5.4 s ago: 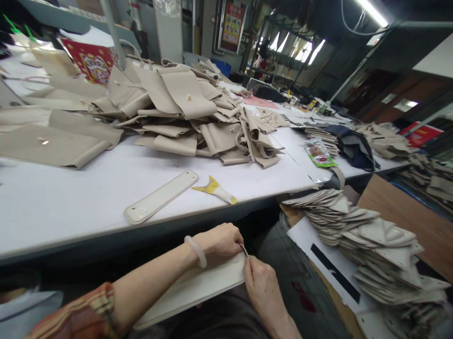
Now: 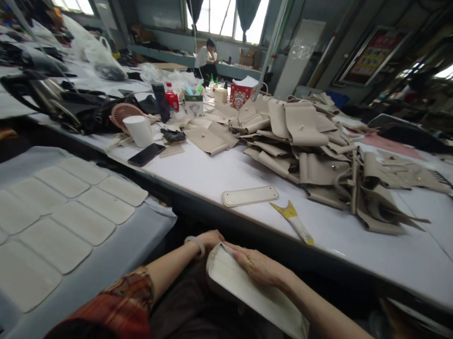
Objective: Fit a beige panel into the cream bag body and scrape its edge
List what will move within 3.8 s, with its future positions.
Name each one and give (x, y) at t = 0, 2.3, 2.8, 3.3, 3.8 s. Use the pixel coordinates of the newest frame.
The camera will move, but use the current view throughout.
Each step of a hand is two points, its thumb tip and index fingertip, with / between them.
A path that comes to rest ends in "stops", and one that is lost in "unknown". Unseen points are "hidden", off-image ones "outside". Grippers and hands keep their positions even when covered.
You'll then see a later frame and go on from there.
cream bag body with base panel: (255, 294) (256, 288) (257, 287) (258, 289) (254, 284)

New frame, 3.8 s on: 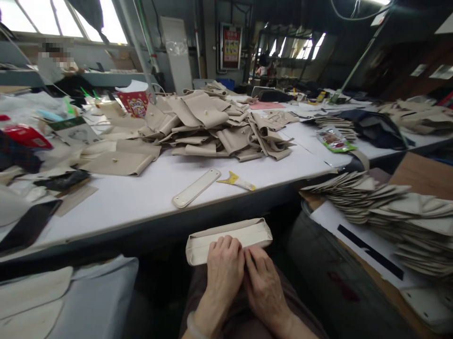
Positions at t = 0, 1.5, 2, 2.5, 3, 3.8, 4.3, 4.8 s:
yellow forked scraper: (236, 181) (236, 181) (236, 181) (233, 178) (280, 209) (293, 241) (304, 270) (282, 263)
right hand: (250, 271)/(245, 251) (213, 284)/(198, 266) (209, 277)/(199, 261) (233, 182)/(236, 179) (269, 206)/(268, 214) unknown

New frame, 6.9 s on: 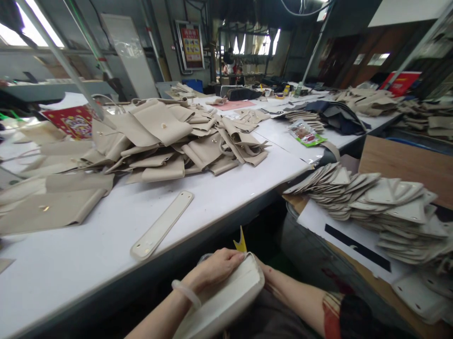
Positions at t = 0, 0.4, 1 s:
yellow forked scraper: hidden (253, 241) (259, 251)
left hand: (246, 256)/(242, 272) (247, 256)/(244, 272) (245, 258)/(241, 236)

